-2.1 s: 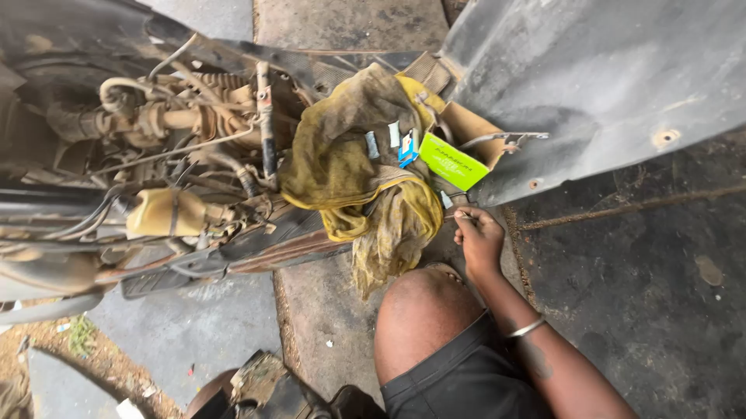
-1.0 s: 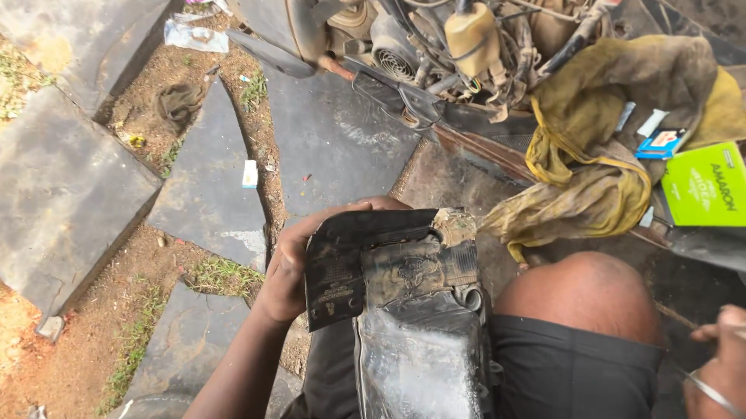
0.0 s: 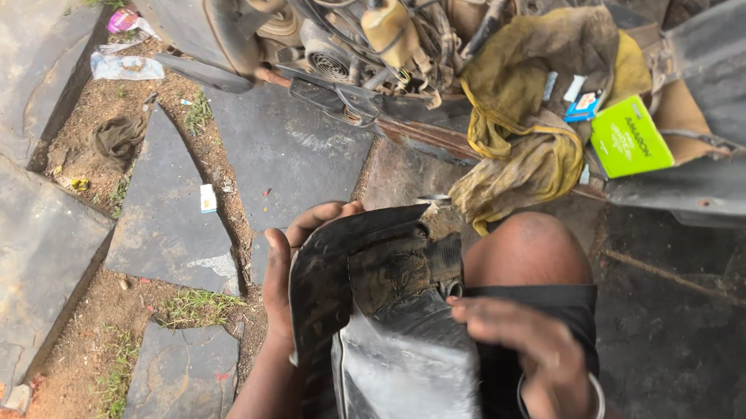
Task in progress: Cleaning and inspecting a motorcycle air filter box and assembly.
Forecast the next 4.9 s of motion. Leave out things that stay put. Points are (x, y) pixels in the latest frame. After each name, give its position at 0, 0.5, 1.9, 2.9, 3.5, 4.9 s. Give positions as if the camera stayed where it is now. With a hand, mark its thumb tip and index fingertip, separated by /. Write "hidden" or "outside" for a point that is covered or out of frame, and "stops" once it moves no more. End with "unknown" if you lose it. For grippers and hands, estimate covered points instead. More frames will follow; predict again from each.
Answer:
black plastic air filter box: (390, 326) (385, 340) (333, 358) (327, 368) (332, 363) (362, 369)
left hand: (261, 233)/(333, 209) (286, 248)/(324, 251) (300, 239)/(332, 260) (261, 258)/(282, 274) (306, 236)/(337, 259) (307, 241)/(332, 266)
right hand: (527, 394)/(477, 324) (453, 294)/(467, 267) (456, 368)/(443, 330) (465, 376)/(452, 342) (458, 392)/(448, 370) (483, 328)/(488, 292)

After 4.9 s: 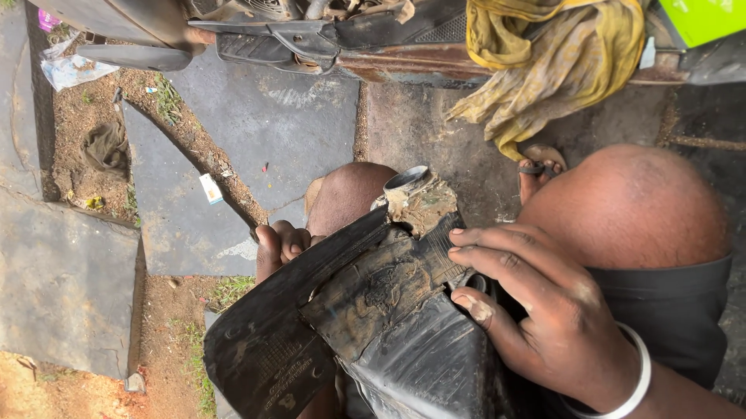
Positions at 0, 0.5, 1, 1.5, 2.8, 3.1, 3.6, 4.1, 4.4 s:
black plastic air filter box: (379, 320) (381, 313) (381, 286) (536, 198) (460, 240) (458, 243) (486, 230) (463, 236) (462, 234)
left hand: (258, 229)/(290, 250) (255, 230)/(286, 243) (273, 195)/(309, 200) (217, 229)/(256, 179) (327, 266)/(273, 220) (315, 267)/(261, 231) (378, 258)/(346, 266) (381, 256)/(336, 256) (379, 276)/(338, 281)
right hand: (457, 296)/(457, 253) (493, 270)/(480, 226) outside/(488, 358) (586, 222)/(579, 194) (574, 141)/(571, 119) (570, 141)/(575, 117) (639, 156)/(596, 113) (610, 235)/(576, 104) (611, 240)/(582, 100)

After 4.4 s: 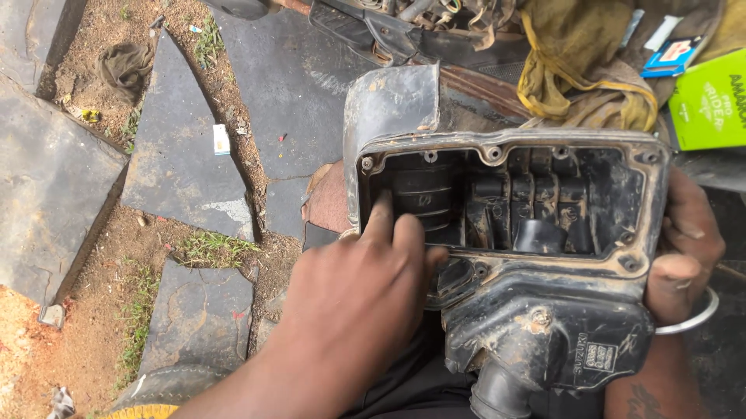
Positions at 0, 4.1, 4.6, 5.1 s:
black plastic air filter box: (511, 244) hidden hidden (714, 356)
small white and pale blue sachet: (663, 31) hidden outside outside
small grey-blue sachet: (632, 27) outside outside outside
right hand: (681, 273)/(650, 162) (640, 2)/outside outside outside

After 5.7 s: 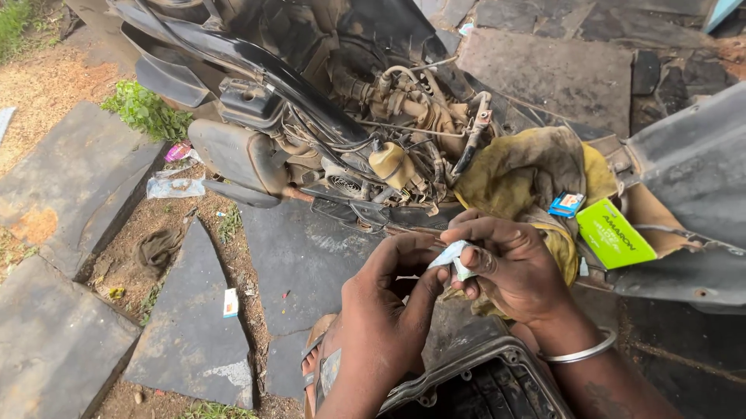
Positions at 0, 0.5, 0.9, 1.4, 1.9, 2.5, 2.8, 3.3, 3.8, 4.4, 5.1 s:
small white and pale blue sachet: (450, 255) (452, 260) (456, 253) (448, 249) (440, 247) (449, 253) (452, 251) (455, 285) (456, 299) (463, 280) (445, 279)
small grey-blue sachet: (464, 271) (483, 276) (497, 279) (485, 275) (487, 262) (490, 263) (496, 262) (499, 278) (493, 291) (491, 279) (488, 265)
left hand: (443, 270)/(436, 240) (448, 273)/(445, 257) (444, 269)/(430, 241) (429, 255)/(433, 250) (436, 251)/(432, 251) (446, 264)/(446, 250) (447, 266)/(447, 253) (448, 283)/(452, 272) (446, 302)/(444, 290) (459, 280)/(459, 262) (443, 263)/(441, 256)
right hand: (468, 254)/(451, 236) (476, 264)/(475, 252) (487, 252)/(473, 249) (473, 250)/(462, 246) (454, 257)/(454, 244) (455, 257)/(461, 247) (457, 261)/(463, 253) (465, 285)/(467, 276) (466, 309)/(468, 293) (477, 273)/(474, 264) (458, 265)/(459, 259)

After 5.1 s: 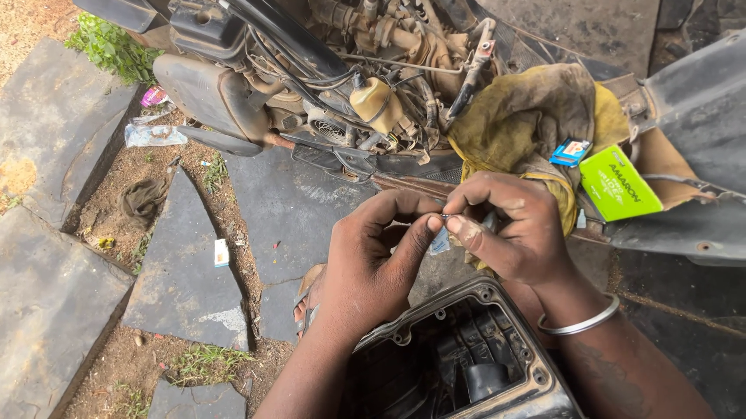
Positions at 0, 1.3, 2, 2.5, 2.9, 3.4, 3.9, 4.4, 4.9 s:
small white and pale blue sachet: (439, 237) (416, 225) (423, 229) (425, 205) (414, 199) (423, 192) (424, 198) (418, 208) (384, 184)
left hand: (438, 219)/(436, 212) (395, 193)/(414, 200) (421, 214)/(429, 207) (431, 224)/(414, 202) (414, 211)/(405, 198) (412, 211)/(406, 202) (425, 217)/(414, 199) (408, 207)/(415, 199) (377, 196)/(374, 180)
right hand: (455, 221)/(457, 215) (459, 200)/(472, 195) (442, 222)/(444, 216) (447, 200)/(439, 199) (445, 203)/(436, 198) (437, 206)/(430, 200) (445, 201)/(437, 195) (452, 215)/(443, 214) (482, 191)/(481, 192)

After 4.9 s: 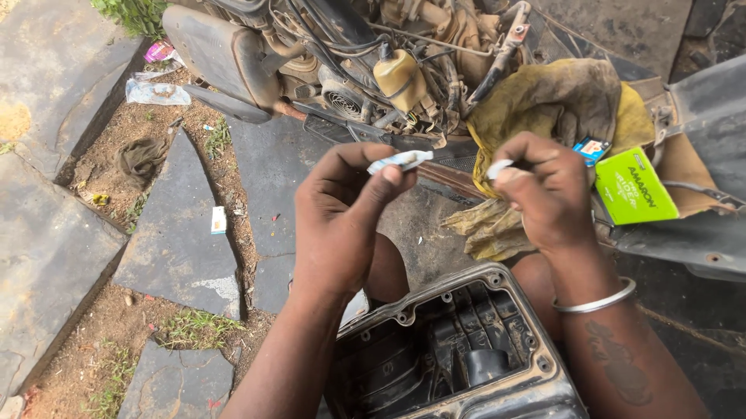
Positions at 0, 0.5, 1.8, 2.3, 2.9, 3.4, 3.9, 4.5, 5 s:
small white and pale blue sachet: (401, 161) (432, 174) (445, 198) (424, 204) (429, 189) (432, 186) (431, 184) (418, 195) (429, 184)
small grey-blue sachet: hidden (498, 196) (488, 208) (484, 216) (487, 209) (485, 200) (484, 197) (483, 199) (478, 202)
left hand: (394, 173)/(391, 156) (427, 192)/(420, 177) (435, 204)/(436, 198) (405, 178)/(415, 181) (411, 171)/(416, 169) (422, 179)/(423, 180) (424, 182)/(424, 184) (407, 176)/(411, 182) (422, 184)/(423, 186)
right hand: (501, 176)/(499, 177) (455, 186)/(457, 171) (446, 206)/(458, 200) (448, 219)/(455, 211) (449, 209)/(457, 211) (432, 199)/(444, 174) (433, 192)/(442, 175) (437, 196)/(444, 184) (433, 198)/(438, 177)

